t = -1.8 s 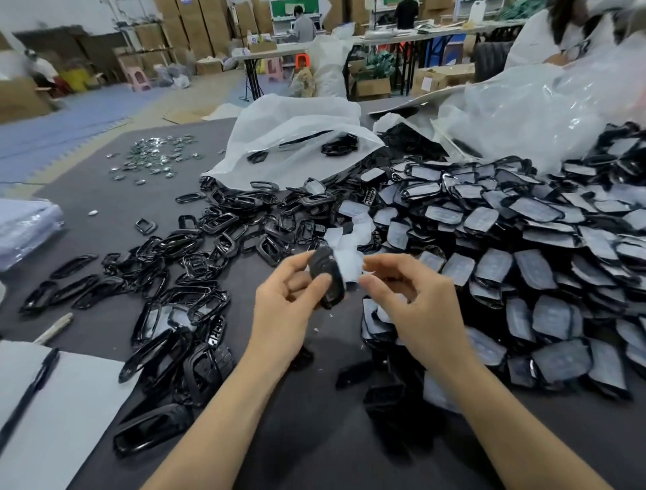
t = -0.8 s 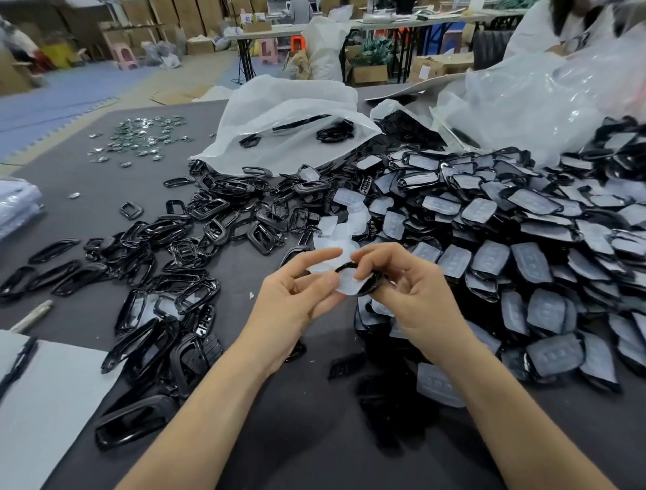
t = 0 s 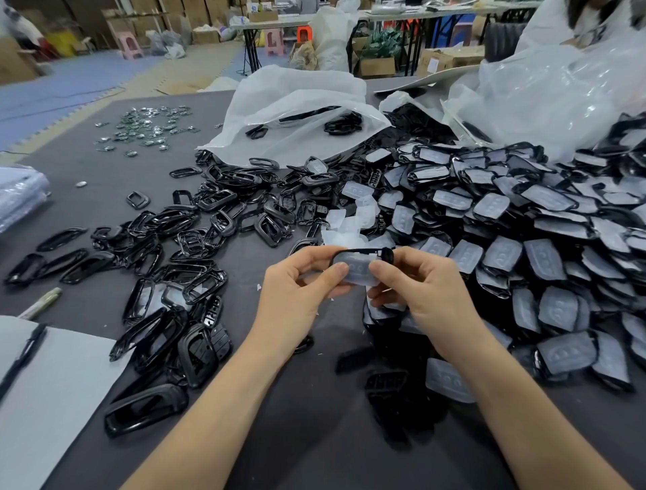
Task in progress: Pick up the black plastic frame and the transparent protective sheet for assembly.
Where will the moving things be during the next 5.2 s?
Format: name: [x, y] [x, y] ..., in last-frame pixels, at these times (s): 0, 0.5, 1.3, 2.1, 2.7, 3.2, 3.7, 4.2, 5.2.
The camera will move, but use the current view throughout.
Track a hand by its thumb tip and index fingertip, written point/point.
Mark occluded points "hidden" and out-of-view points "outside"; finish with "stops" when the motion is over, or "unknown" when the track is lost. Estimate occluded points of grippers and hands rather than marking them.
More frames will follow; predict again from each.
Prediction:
black plastic key fob frame: [363, 262] [369, 271] [371, 272] [372, 274] [355, 269] [357, 255] [370, 273] [371, 270] [363, 294]
translucent protective sheet: [358, 268] [365, 274] [364, 273] [368, 275] [354, 272] [350, 267] [365, 274] [367, 270] [362, 296]
left hand: [345, 266]/[347, 251] [361, 279]/[364, 256] [362, 280]/[364, 263] [356, 279]/[367, 265] [351, 274]/[358, 261] [352, 267]/[350, 260] [355, 279]/[369, 251] [351, 278]/[363, 255] [356, 276]/[363, 285]
right hand: [369, 263]/[369, 272] [375, 254]/[378, 277] [371, 262]/[369, 277] [392, 267]/[372, 249] [370, 268]/[371, 267] [363, 270]/[368, 270] [371, 264]/[376, 250] [375, 264]/[379, 259] [364, 270]/[365, 275]

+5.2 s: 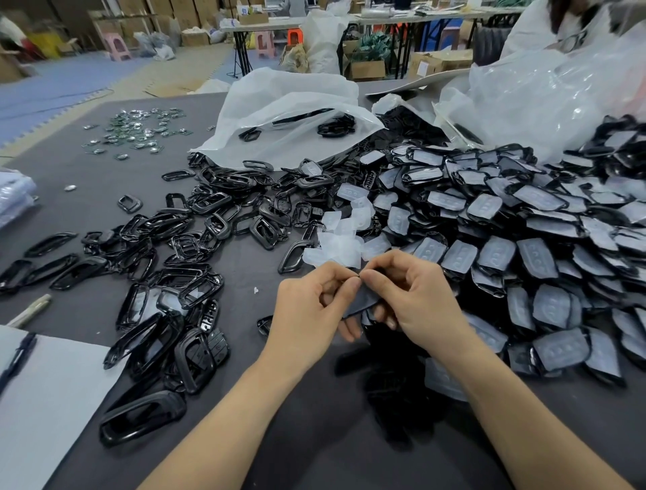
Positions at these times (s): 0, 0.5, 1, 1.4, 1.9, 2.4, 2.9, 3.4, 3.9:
black plastic key fob frame: [361, 296] [406, 249] hidden hidden hidden hidden hidden hidden hidden
translucent protective sheet: [360, 298] [402, 247] hidden hidden hidden hidden hidden hidden hidden
black plastic key fob frame: [295, 257] [294, 257] [293, 257] [286, 257] [286, 266] [292, 251] [356, 229] [362, 233] [351, 218]
black button insert: [352, 362] [352, 362] [352, 362] [352, 362] [363, 359] [370, 230] [377, 223] [377, 215] [378, 217]
left hand: [354, 278]/[362, 286] [301, 252]/[318, 249] [289, 275]/[287, 237] [292, 270]/[288, 272] [303, 254]/[299, 275] [313, 229]/[314, 246] [345, 232]/[357, 256] [371, 255]/[368, 264] [362, 236]/[343, 234]
right hand: [361, 272]/[363, 276] [420, 238]/[423, 230] [520, 253]/[517, 225] [481, 242]/[486, 223] [338, 359]/[338, 342] [362, 234]/[363, 229] [389, 218]/[382, 209] [383, 226]/[372, 216] [381, 224]/[393, 207]

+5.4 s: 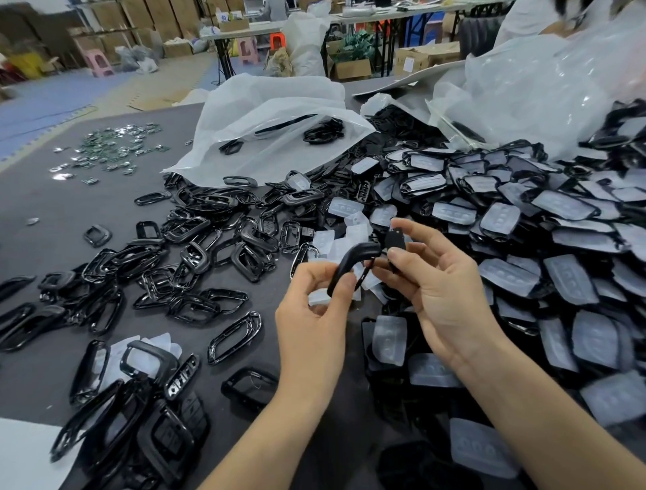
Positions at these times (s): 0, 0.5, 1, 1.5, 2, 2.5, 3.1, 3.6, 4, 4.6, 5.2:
black plastic key fob frame: [354, 268] [356, 279] [356, 281] [352, 276] [347, 279] [354, 275] [367, 267] [375, 295] [336, 289] [331, 288] [287, 284]
black button insert: [395, 242] [389, 247] [379, 246] [363, 261] [353, 275] [358, 273] [369, 266] [373, 288] [335, 279] [333, 279] [289, 279]
left hand: [354, 272]/[352, 274] [361, 276]/[355, 251] [368, 276]/[362, 249] [342, 266]/[339, 234] [337, 266]/[349, 275] [352, 271]/[355, 273] [361, 275]/[371, 271] [375, 297]/[376, 274] [340, 287]/[340, 272] [337, 283]/[334, 263] [290, 280]/[281, 259]
right hand: [387, 250]/[390, 226] [384, 245]/[383, 243] [397, 239]/[401, 237] [384, 255]/[386, 260] [356, 270]/[385, 279] [360, 272]/[370, 271] [398, 234]/[391, 259] [383, 268]/[365, 236] [389, 457]/[387, 434] [389, 344]/[401, 351] [346, 265]/[329, 255]

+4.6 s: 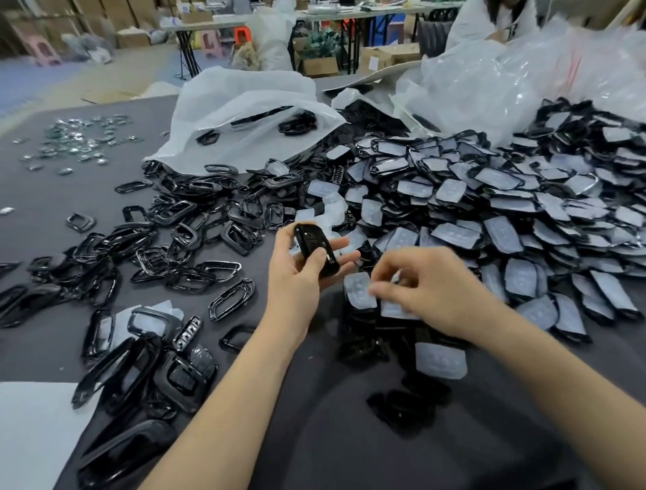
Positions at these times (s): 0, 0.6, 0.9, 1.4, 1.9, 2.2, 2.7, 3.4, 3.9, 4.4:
black plastic key fob frame: [316, 250] [277, 250] [279, 250] [297, 244] [318, 243] [317, 243] [318, 245] [319, 245] [332, 243] [341, 246]
black button insert: [316, 248] [276, 248] [278, 248] [296, 242] [318, 240] [317, 240] [318, 243] [319, 243] hidden hidden
translucent protective sheet: hidden [325, 250] [323, 251] [349, 221] [364, 219] [363, 231] [368, 235] [363, 237] [345, 241] [348, 247]
left hand: [321, 247]/[318, 228] [279, 247]/[271, 229] [279, 248]/[270, 227] [300, 243]/[298, 222] [321, 244]/[336, 238] [320, 244]/[334, 237] [322, 247]/[335, 240] [324, 247]/[335, 237] [340, 247]/[348, 234] [346, 252]/[355, 235]
right hand: [365, 288]/[375, 291] [326, 235]/[311, 228] [324, 245]/[322, 239] [352, 227]/[353, 215] [368, 222]/[357, 203] [360, 226]/[357, 214] [360, 227]/[362, 222] [357, 227]/[357, 216] [348, 231]/[351, 230] [345, 231]/[351, 234]

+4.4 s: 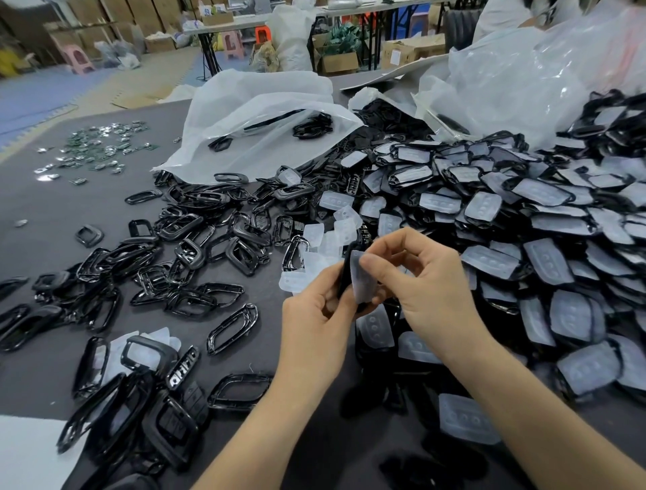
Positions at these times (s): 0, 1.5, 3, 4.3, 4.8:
black plastic key fob frame: [354, 275] [374, 277] [389, 277] [365, 267] [366, 267]
translucent protective sheet: [362, 276] [373, 276] [388, 275] hidden hidden
left hand: [360, 280]/[370, 262] [356, 284]/[384, 263] [394, 302]/[391, 257] [340, 270]/[366, 263] [345, 275]/[367, 262]
right hand: [358, 258]/[366, 262] [373, 252]/[377, 257] [386, 253]/[382, 253] [379, 246]/[365, 255] [383, 242]/[376, 263]

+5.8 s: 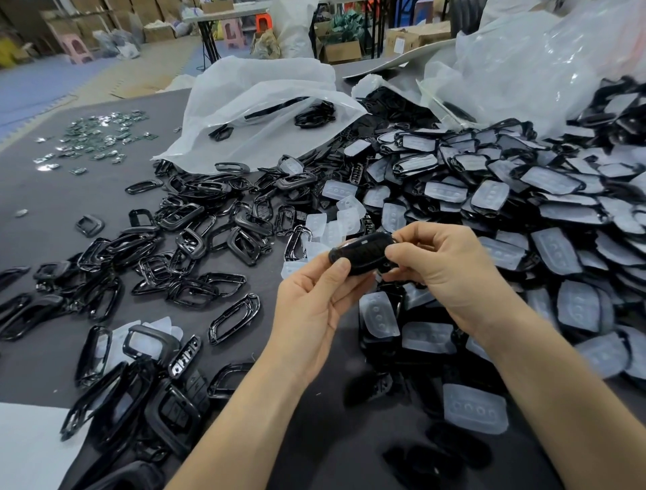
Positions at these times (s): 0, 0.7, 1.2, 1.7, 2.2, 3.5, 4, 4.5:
black plastic key fob frame: [363, 254] [359, 249] [364, 243] [385, 255] [376, 267] hidden hidden hidden
translucent protective sheet: hidden hidden hidden [390, 252] [375, 267] hidden hidden hidden
left hand: [346, 263]/[363, 247] [341, 259]/[363, 247] [348, 250]/[370, 236] [372, 281]/[393, 255] [363, 269]/[360, 234] [315, 276]/[320, 252] [327, 270]/[333, 240] [313, 275]/[308, 244]
right hand: [381, 249]/[385, 253] [386, 234]/[380, 246] [397, 221]/[382, 233] [394, 233]/[383, 233] [379, 243]/[370, 231] [626, 178]/[618, 187] [332, 291]/[332, 264] [397, 228]/[383, 202]

